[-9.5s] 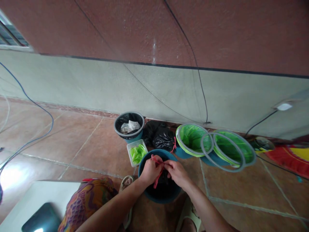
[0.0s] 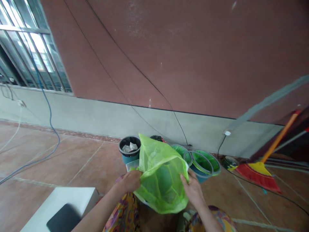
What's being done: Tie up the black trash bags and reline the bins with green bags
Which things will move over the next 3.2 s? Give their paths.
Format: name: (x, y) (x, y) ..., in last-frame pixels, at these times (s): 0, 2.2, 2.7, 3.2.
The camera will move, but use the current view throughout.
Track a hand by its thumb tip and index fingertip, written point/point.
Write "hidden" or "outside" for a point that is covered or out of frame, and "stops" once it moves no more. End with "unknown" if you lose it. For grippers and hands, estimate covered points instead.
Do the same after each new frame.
green trash bag: (161, 177) hidden (157, 184) (157, 183)

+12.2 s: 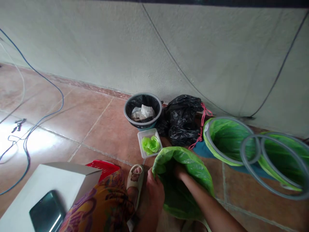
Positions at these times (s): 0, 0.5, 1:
green trash bag: (183, 182) (177, 178) (181, 170)
gray plastic bin ring: (276, 166) (276, 166) (290, 165)
left hand: (154, 175)/(156, 169) (153, 172)/(153, 168) (162, 164)/(154, 158)

